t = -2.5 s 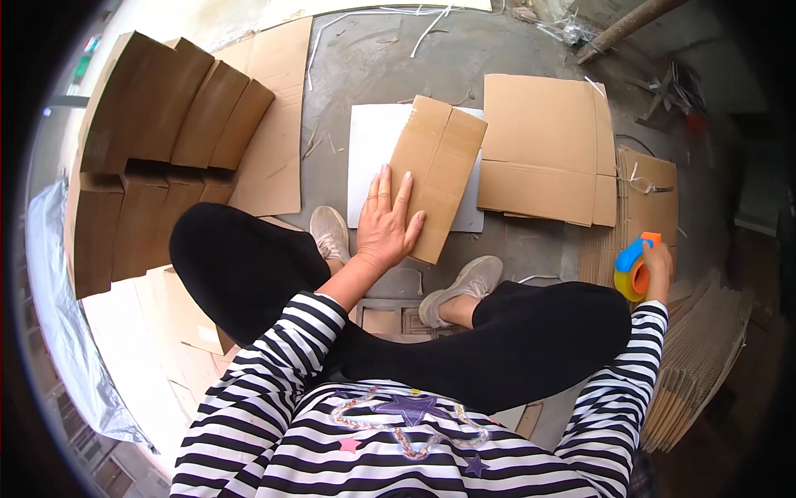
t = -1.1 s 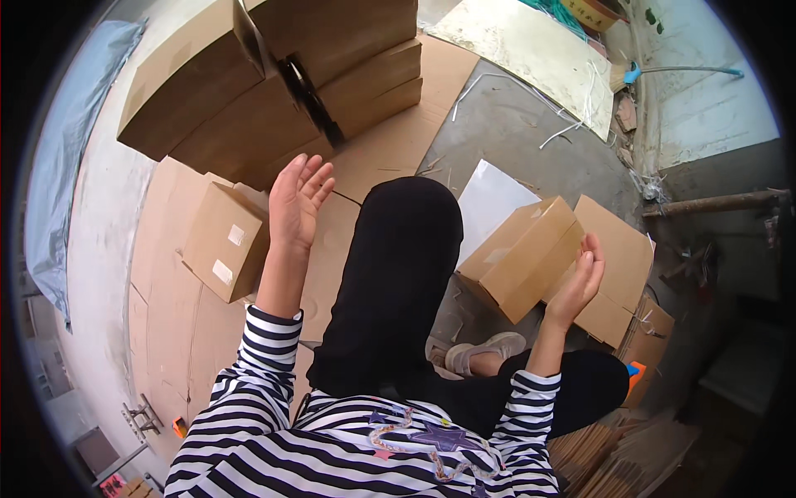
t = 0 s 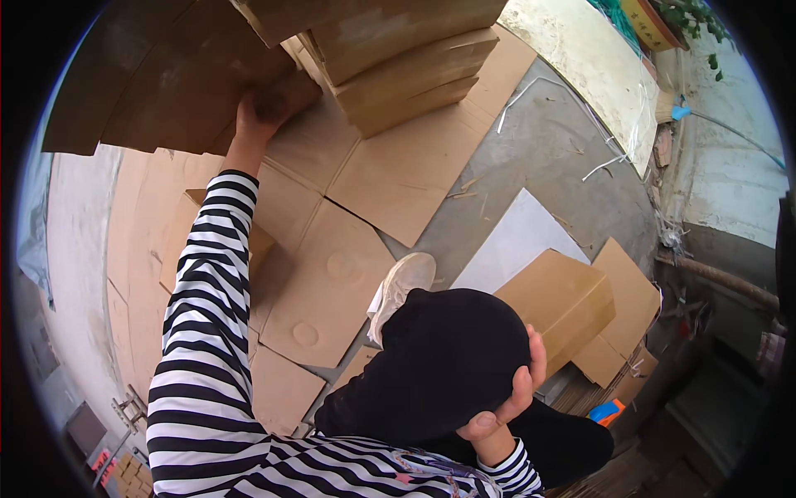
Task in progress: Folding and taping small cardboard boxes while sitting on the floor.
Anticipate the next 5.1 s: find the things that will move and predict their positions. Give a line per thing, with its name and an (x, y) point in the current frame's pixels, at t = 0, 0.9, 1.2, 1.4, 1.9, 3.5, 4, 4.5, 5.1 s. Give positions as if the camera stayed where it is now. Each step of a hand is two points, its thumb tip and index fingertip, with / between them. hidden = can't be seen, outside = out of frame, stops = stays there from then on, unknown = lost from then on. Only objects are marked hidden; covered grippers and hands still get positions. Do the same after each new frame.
small brown cardboard box: (560, 308) (560, 308) (560, 308) (560, 308) (560, 308) (549, 303) (538, 290) (527, 302) (515, 279)
small brown cardboard box: (224, 243) (197, 283) (205, 261) (193, 223) (195, 211) (202, 221) stops
stack of brown cardboard boxes: (168, 81) (191, 91) stops
left hand: (254, 89)/(268, 87) (287, 278)/(256, 246) (235, 307)/(208, 280) (218, 268)/(202, 238) (205, 242)/(188, 215) (508, 358)/(500, 311) (512, 245)/(507, 236) (533, 261)/(520, 255) (530, 238)/(509, 222)
right hand: (488, 417)/(525, 368) (511, 415)/(549, 365) (518, 412)/(553, 362) (524, 412)/(558, 362) (528, 409)/(564, 364) (600, 303)/(620, 295) (574, 327)/(577, 325) (572, 343)/(563, 326) (632, 418)/(629, 416)

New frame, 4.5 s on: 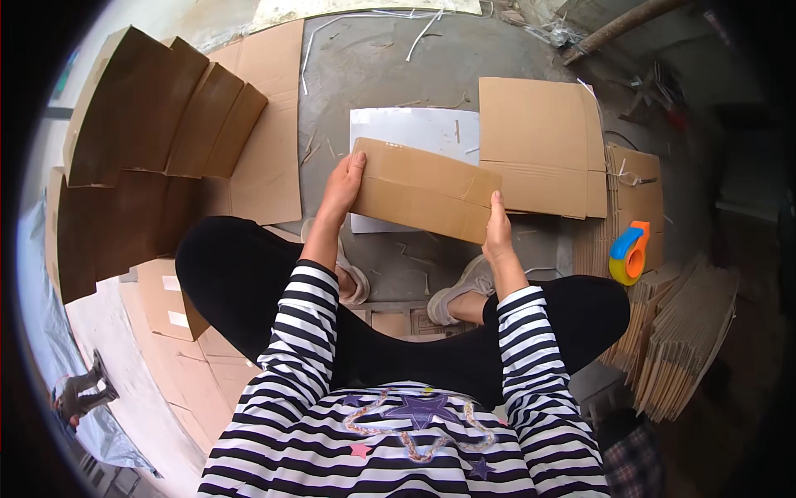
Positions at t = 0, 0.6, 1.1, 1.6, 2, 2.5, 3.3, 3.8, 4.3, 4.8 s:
small brown cardboard box: (424, 189) (405, 180) (398, 188) (403, 186) (403, 186) (403, 186) (410, 192) (418, 189) (403, 197) (410, 196)
blue and orange tape dispenser: (629, 253) (634, 258) (624, 245) (618, 249) (523, 264) (490, 225) (476, 196) (477, 194) stops
left hand: (362, 153)/(366, 158) (340, 141)/(336, 144) (344, 165)/(328, 164) (545, 201)/(546, 195) (466, 217)/(472, 225) (288, 156)/(296, 166) (373, 160)/(375, 164) (386, 162)/(383, 166) (395, 160)/(388, 159) (410, 162)/(381, 158)
right hand: (498, 192)/(487, 185) (653, 224)/(653, 227) (620, 238)/(627, 250) (651, 292)/(625, 241) (547, 307)/(533, 262) (503, 239)/(495, 209) (463, 192)/(487, 195) (462, 183)/(492, 186) (454, 180)/(485, 181) (446, 180)/(477, 183)

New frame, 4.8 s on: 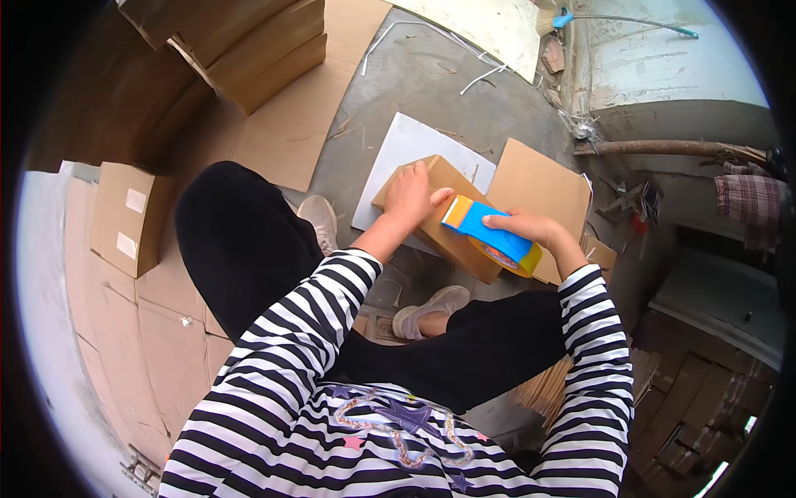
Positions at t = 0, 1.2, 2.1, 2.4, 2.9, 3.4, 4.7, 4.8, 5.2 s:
small brown cardboard box: (444, 219) (456, 225) (463, 228) (469, 231) (470, 231) (465, 228) (447, 225) (445, 221) (428, 232)
blue and orange tape dispenser: (493, 234) (511, 272) (521, 296) (523, 304) (497, 275) (535, 271) (578, 309) stops
left hand: (450, 189)/(421, 172) (478, 211)/(480, 179) (488, 224)/(487, 200) (486, 248)/(491, 204) (485, 248)/(485, 206) (489, 243)/(487, 206) (425, 167)/(410, 162) (419, 157)/(413, 165) (403, 161)/(395, 180)
right hand: (483, 219)/(494, 229) (513, 264)/(511, 274) (530, 297)/(530, 300) (530, 304)/(530, 307) (491, 263)/(492, 264) (538, 259)/(534, 267) (510, 243)/(499, 234) (509, 240)/(495, 225) (484, 242)/(471, 229)

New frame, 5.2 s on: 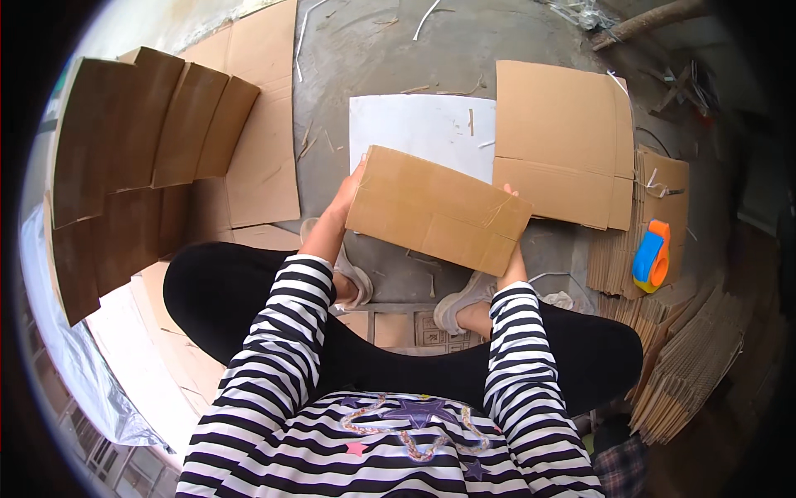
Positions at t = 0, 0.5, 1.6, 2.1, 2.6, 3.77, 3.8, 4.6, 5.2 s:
small brown cardboard box: (438, 209) (439, 187) (163, 340) (167, 299) (155, 321) stops
small brown cardboard box: (563, 143) (563, 143) (563, 143) (563, 143) (563, 143) (539, 128) (534, 126) (461, 155) (437, 177)
left hand: (363, 152)/(378, 169) (345, 129)/(377, 144) (167, 393)/(167, 373) (166, 347)/(170, 340) (178, 334)/(164, 327) (483, 196)/(476, 181) (483, 195)/(474, 181) (459, 142)/(413, 101) (408, 212)/(365, 150)
right hand: (517, 194)/(501, 182) (554, 162)/(520, 150) unknown

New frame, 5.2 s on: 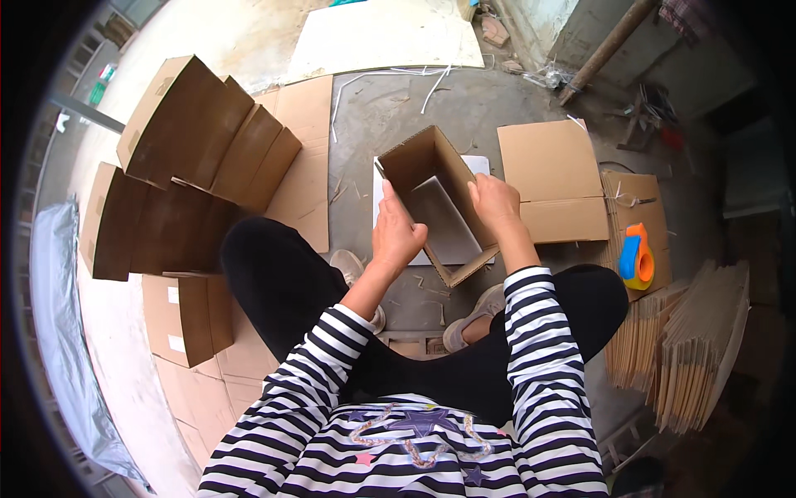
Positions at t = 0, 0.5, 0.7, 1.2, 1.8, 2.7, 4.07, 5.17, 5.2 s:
small brown cardboard box: (438, 205) (430, 200) (424, 208) (438, 199) (445, 195) (443, 197) (437, 219) (422, 220) (422, 220)
left hand: (418, 222)/(387, 178) (383, 158)/(382, 142) (374, 162)/(364, 164) (377, 170)/(370, 169) (406, 184)/(388, 167) (434, 192)/(429, 143) (439, 198)/(398, 171) (433, 208)/(400, 179) (432, 208)/(399, 180)
right hand: (472, 181)/(481, 185) (460, 197)/(470, 193) (490, 213)/(506, 202) (498, 181)/(506, 185) (465, 192)/(480, 194) (454, 201)/(466, 200) (447, 241)/(468, 206) (630, 248)/(643, 258) (626, 251)/(641, 261)

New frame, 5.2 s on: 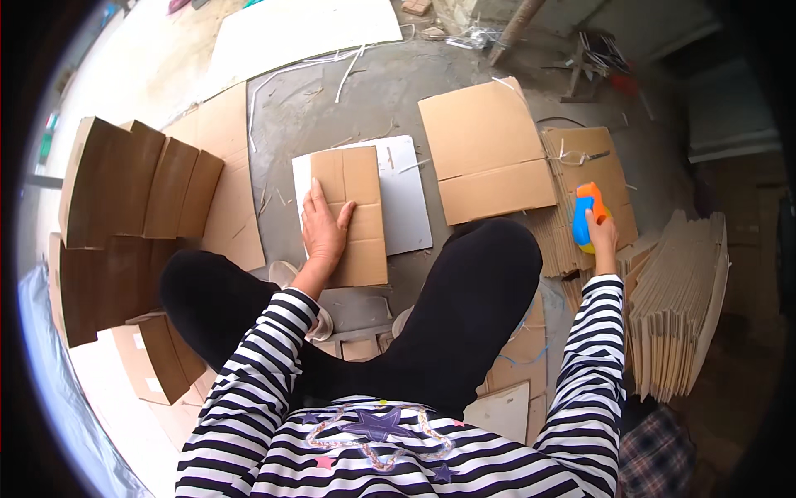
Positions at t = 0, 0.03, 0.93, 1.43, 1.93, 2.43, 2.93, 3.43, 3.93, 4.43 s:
blue and orange tape dispenser: (590, 217) (590, 216) (385, 124) (332, 162) (333, 162) (322, 164) (347, 168) (354, 170) (355, 168) (363, 168)
small brown cardboard box: (347, 217) (346, 217) (358, 206) (343, 223) (335, 225) (345, 225) (358, 220) (363, 219) (351, 218) (343, 215)
left hand: (352, 204)/(313, 181) (352, 205)/(312, 182) (365, 202)/(323, 180) (322, 189)/(329, 179) (304, 159)/(322, 159) (315, 163)/(322, 167) (322, 173)/(329, 180) (329, 190)/(330, 198) (333, 170)/(339, 177) (355, 203)/(323, 181)
right hand: (586, 210)/(603, 219) (584, 213)/(603, 221) (427, 117)/(417, 121) (347, 151)/(365, 152) (351, 151)/(367, 150) (335, 148)/(360, 152) (360, 153)/(384, 156) (364, 158)/(389, 156) (356, 155)/(386, 159) (356, 158)/(382, 163)

